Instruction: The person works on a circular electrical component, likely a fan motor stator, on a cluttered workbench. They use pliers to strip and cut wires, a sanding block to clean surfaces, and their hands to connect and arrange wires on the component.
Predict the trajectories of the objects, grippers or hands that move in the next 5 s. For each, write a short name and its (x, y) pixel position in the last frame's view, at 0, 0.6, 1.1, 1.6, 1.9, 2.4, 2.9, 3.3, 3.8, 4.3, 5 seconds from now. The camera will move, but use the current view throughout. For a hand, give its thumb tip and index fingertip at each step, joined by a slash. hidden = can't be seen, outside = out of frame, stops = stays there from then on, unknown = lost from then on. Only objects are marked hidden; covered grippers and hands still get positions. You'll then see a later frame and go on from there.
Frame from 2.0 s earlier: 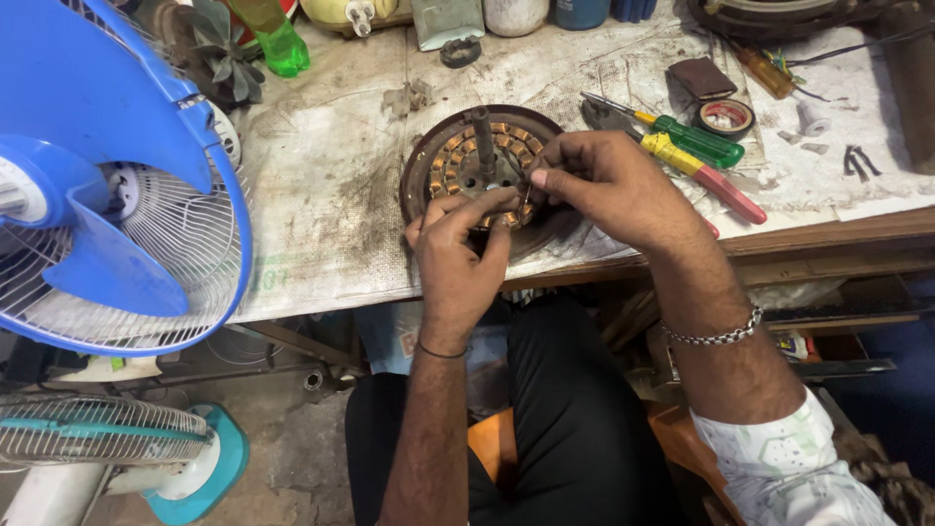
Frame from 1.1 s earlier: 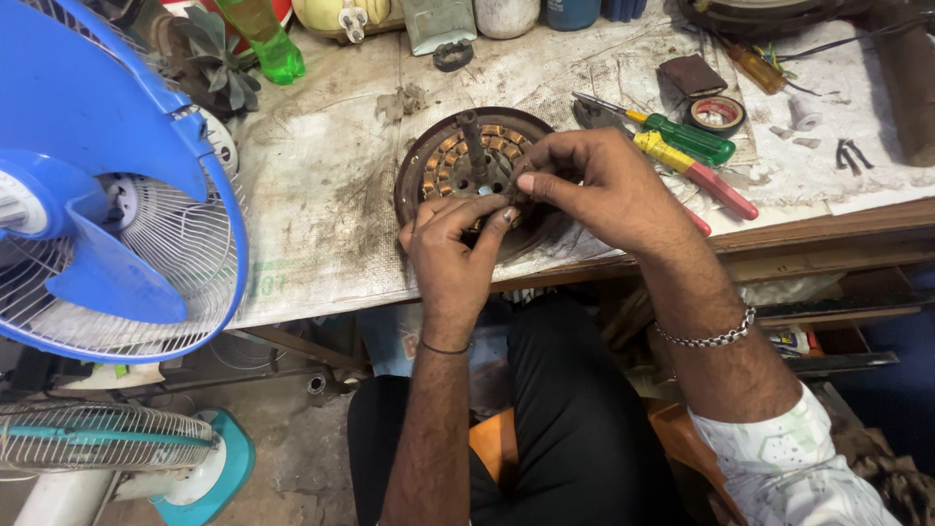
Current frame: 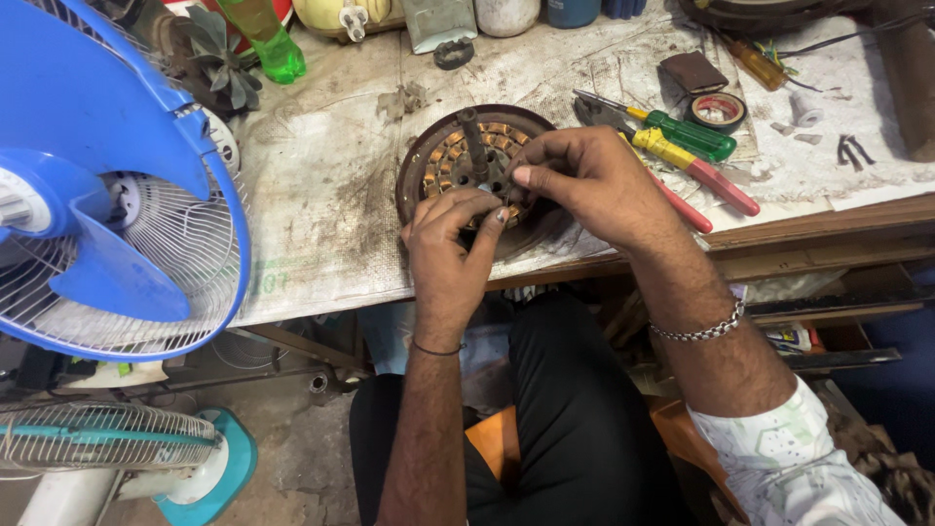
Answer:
left hand: (520, 206)/(512, 200) (409, 163)/(404, 158) (380, 167)/(373, 147) (409, 134)/(404, 125) (394, 112)/(390, 104) (362, 100)/(357, 95) (376, 105)/(372, 98) (374, 114)/(369, 108) (363, 116)/(358, 108) (357, 115)/(354, 111) (356, 107)/(352, 100)
right hand: (533, 170)/(527, 169) (427, 117)/(422, 117) (396, 122)/(395, 128) (429, 104)/(417, 78) (401, 107)/(400, 91) (367, 94)/(371, 84) (384, 100)/(385, 86) (380, 103)/(387, 89) (371, 107)/(375, 93) (367, 111)/(365, 95) (378, 107)/(372, 100)

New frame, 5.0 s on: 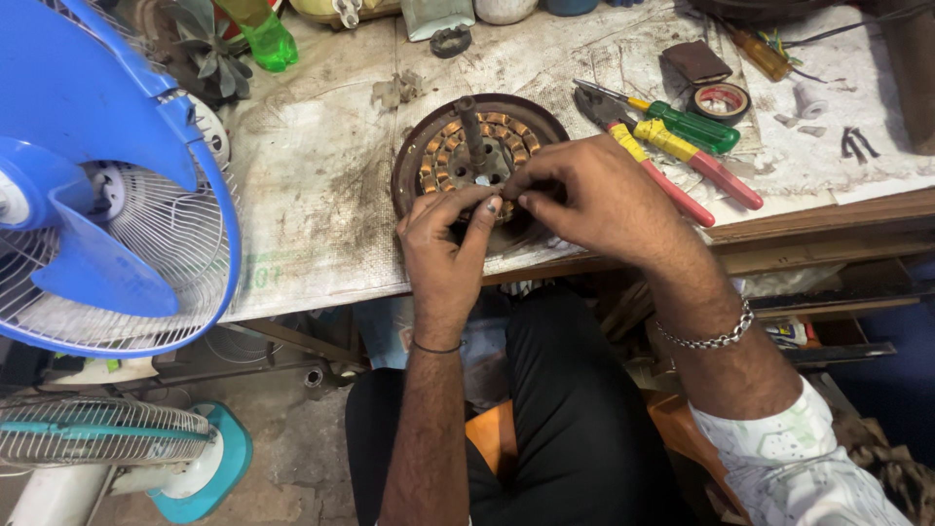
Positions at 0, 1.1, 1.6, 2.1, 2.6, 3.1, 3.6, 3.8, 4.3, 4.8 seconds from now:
left hand: (497, 202)/(489, 191) (489, 227)/(466, 197) (473, 227)/(467, 203) (484, 218)/(479, 205) (494, 238)/(477, 186) (496, 237)/(482, 188) (492, 231)/(479, 203) (489, 228)/(478, 216) (482, 222)/(476, 217) (478, 227)/(469, 225)
right hand: (524, 202)/(514, 192) (494, 208)/(505, 196) (569, 164)/(566, 143) (497, 235)/(506, 209) (502, 220)/(504, 204) (500, 212)/(509, 201) (494, 218)/(498, 211) (495, 218)/(495, 201) (488, 211)/(496, 195) (488, 223)/(482, 207)

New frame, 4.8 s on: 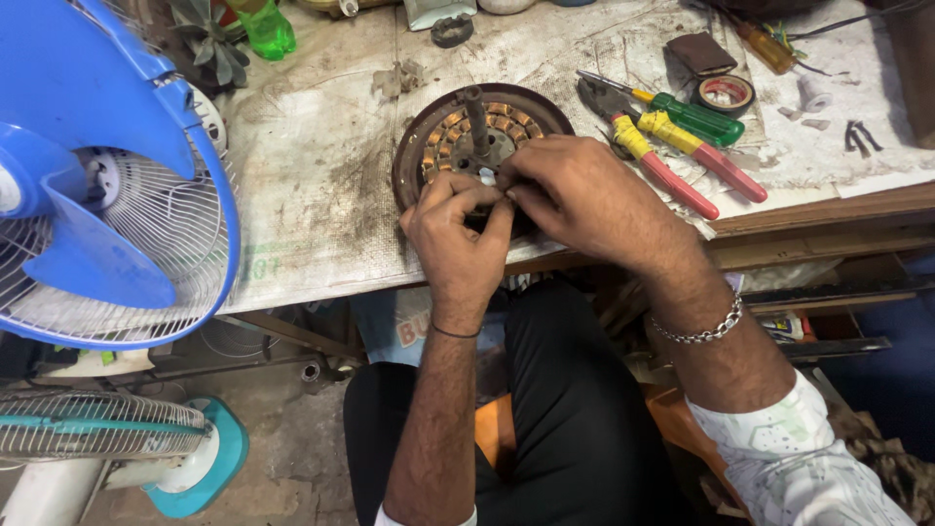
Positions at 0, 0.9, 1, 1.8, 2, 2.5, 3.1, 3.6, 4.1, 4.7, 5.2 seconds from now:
pliers with red and yellow handles: (644, 136) (644, 136) (644, 136) (644, 136) (644, 136) (644, 136) (640, 131) (650, 116) (611, 216) (601, 215) (601, 209)
left hand: (505, 202)/(497, 200) (511, 201)/(504, 190) (515, 200)/(508, 190) (516, 208)/(505, 199) (517, 211)/(505, 195) (516, 213)/(507, 204) (507, 200)/(501, 193) (498, 182)/(491, 162) (490, 183)/(487, 166) (498, 183)/(495, 166) (498, 182)/(497, 165)
right hand: (517, 197)/(512, 181) (529, 198)/(528, 181) (528, 199)/(528, 183) (528, 209)/(529, 186) (533, 214)/(533, 191) (528, 214)/(521, 189) (622, 192)/(649, 149) (660, 149)/(680, 142) (634, 265)/(633, 230) (623, 260)/(626, 232) (622, 259)/(625, 224)

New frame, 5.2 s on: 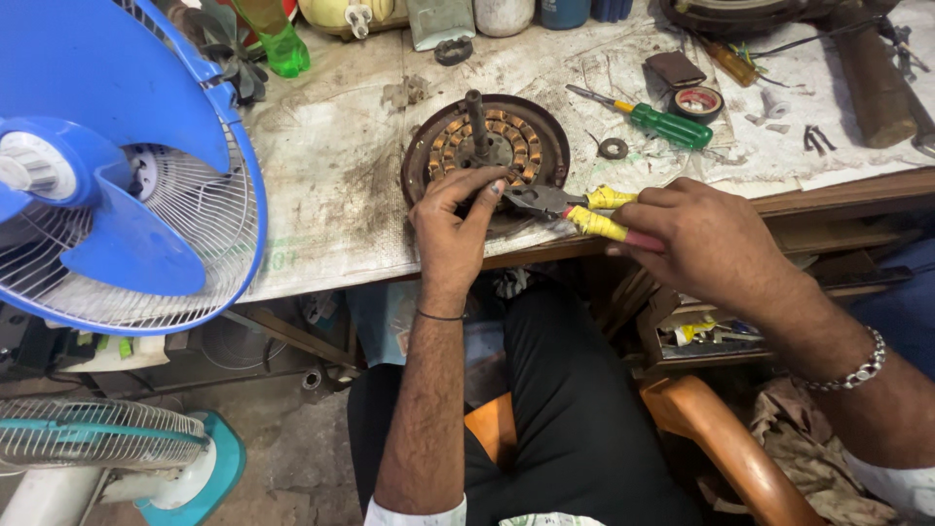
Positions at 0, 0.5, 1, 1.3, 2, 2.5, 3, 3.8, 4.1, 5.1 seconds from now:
pliers with red and yellow handles: (599, 210) (601, 214) (621, 206) (610, 212) (601, 214) (602, 215) (602, 216) (603, 214) (600, 218) (638, 147)
right hand: (619, 259)/(622, 226) (623, 256)/(627, 232) (638, 254)/(643, 221) (628, 264)/(631, 226) (619, 262)/(620, 224) (619, 265)/(622, 229) (615, 267)/(625, 232) (622, 264)/(628, 229) (618, 262)/(622, 233) (586, 183)/(601, 150)

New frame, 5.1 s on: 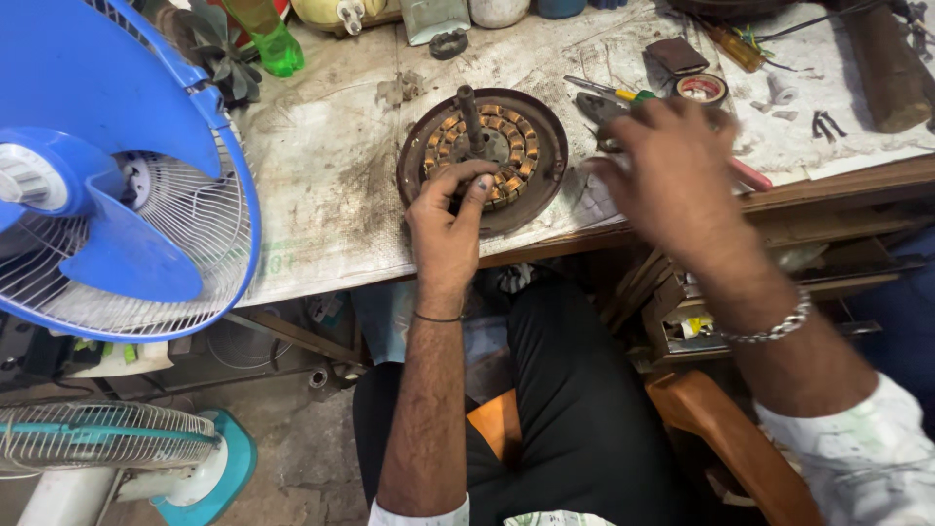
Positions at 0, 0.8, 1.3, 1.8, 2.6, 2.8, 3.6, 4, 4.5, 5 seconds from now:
brown sanding block: (676, 56) (676, 56) (676, 56) (676, 56) (676, 56) (676, 56) (658, 55) (619, 32) (529, 161) (523, 154)
left hand: (488, 181)/(489, 167) (456, 190)/(458, 181) (370, 181)/(369, 169) (375, 196)/(365, 177) (515, 195)/(510, 185) (513, 194)/(507, 186) (522, 188)/(519, 172) (512, 187)/(503, 148) (512, 188)/(479, 125) (510, 190)/(481, 133)
right hand: (590, 171)/(604, 136) (511, 199)/(521, 185) (514, 197)/(527, 182) (531, 188)/(543, 176) (540, 160)/(549, 150) (529, 192)/(534, 154) (641, 57)/(680, 28) (620, 39)/(638, 2) (530, 177)/(520, 135) (518, 169)/(514, 128)

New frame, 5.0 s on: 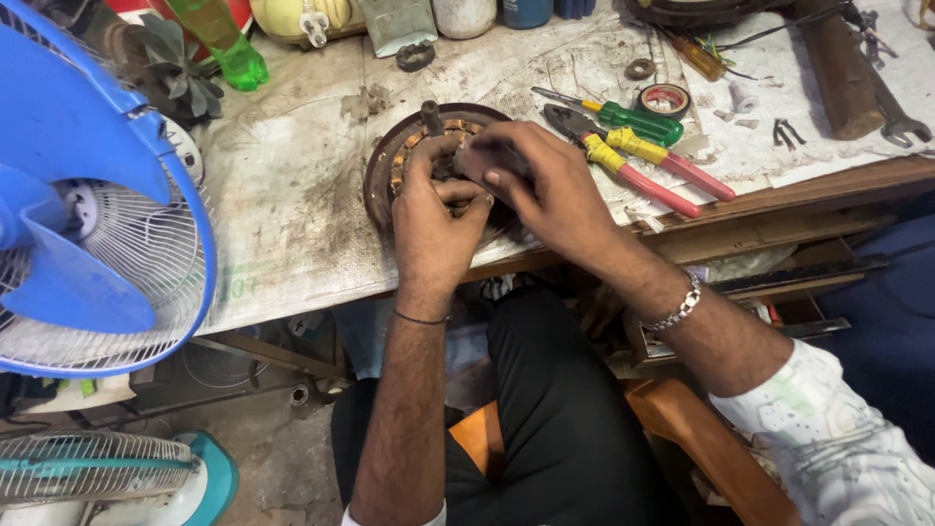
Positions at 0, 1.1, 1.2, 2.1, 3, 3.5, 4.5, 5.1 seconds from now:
brown sanding block: (488, 164) (494, 163) (506, 146) (495, 161) (512, 127) (545, 136) (507, 158) (509, 152)
left hand: (485, 197)/(453, 140) (487, 193)/(443, 149) (487, 189)/(436, 145) (480, 189)/(430, 146) (483, 183)/(435, 146) stops
right hand: (490, 176)/(484, 135) (497, 165)/(504, 122) (503, 159)/(509, 116) (498, 165)/(504, 123) (507, 134)/(524, 82) (546, 150)/(576, 109) (515, 169)/(522, 128) (516, 160)/(528, 119)

